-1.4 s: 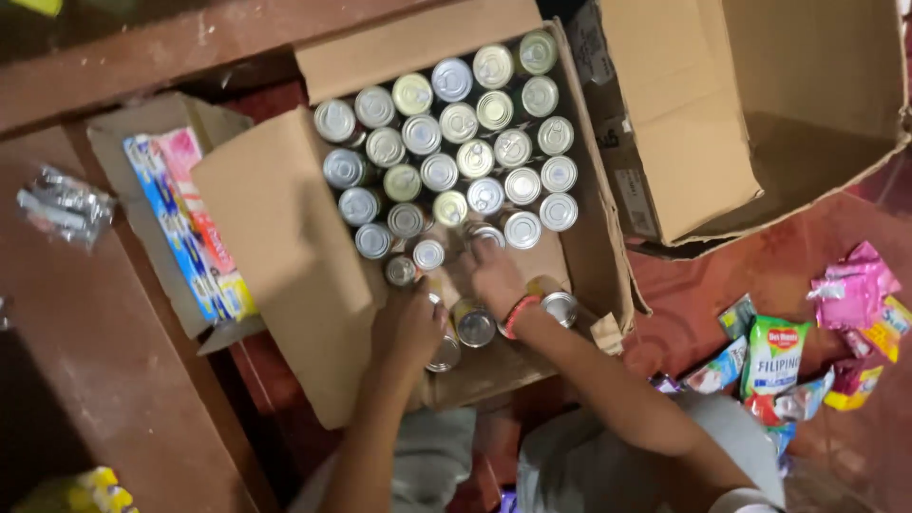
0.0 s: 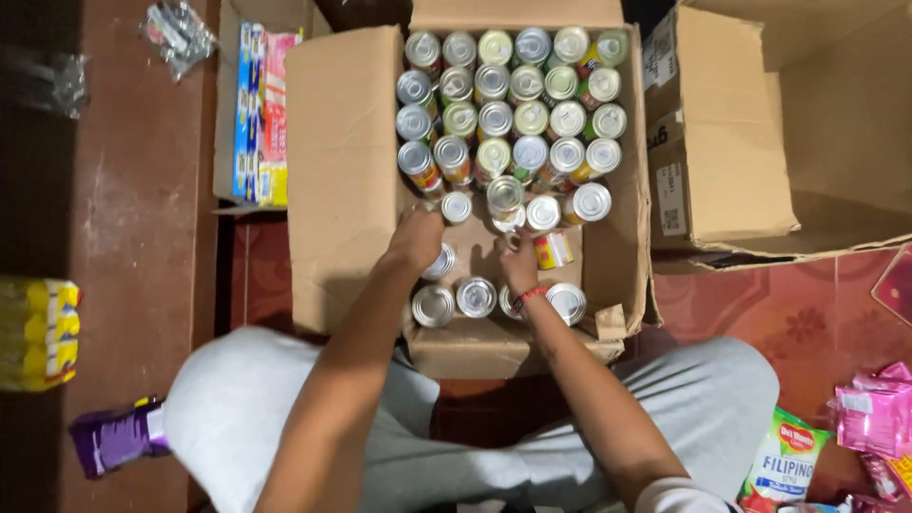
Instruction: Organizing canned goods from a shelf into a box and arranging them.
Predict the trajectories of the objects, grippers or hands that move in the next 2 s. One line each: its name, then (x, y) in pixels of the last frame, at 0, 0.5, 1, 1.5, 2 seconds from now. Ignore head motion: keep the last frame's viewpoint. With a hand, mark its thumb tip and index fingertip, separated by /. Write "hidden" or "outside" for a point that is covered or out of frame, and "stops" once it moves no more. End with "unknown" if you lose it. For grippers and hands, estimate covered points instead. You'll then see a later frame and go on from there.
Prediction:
small silver-topped can: (456, 208) (445, 207) (411, 198) (416, 199) (421, 195)
left hand: (432, 233)/(437, 228) (437, 227)/(439, 221) (428, 221)/(433, 220) (441, 237)/(419, 209) (439, 233)/(426, 201)
right hand: (498, 241)/(518, 221) (443, 226)/(448, 199) (412, 219)/(415, 192) (437, 226)/(439, 191) (438, 220)/(440, 189)

